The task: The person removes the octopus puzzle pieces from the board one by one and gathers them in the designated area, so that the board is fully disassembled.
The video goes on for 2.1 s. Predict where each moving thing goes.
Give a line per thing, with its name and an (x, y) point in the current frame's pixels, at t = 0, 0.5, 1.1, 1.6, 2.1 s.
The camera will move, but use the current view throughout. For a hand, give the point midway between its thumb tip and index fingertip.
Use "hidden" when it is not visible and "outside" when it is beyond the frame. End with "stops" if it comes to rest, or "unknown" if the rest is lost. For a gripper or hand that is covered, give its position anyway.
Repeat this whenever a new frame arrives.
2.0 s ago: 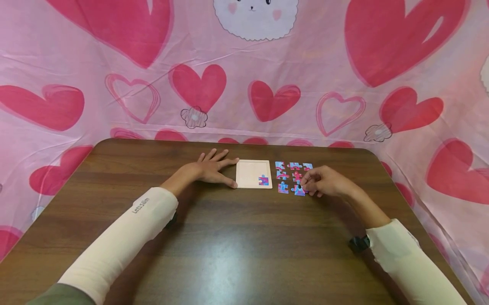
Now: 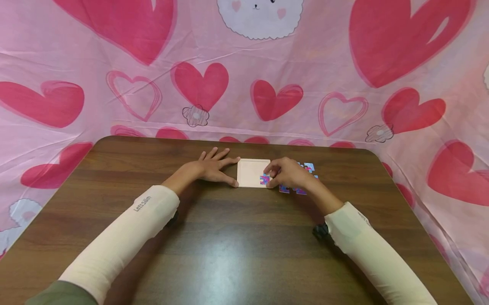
blue, pink and purple corner puzzle piece: (265, 180) (265, 179) (278, 179) (300, 184) (317, 190)
right hand: (266, 181) (267, 177) (280, 175) (303, 180) (320, 185)

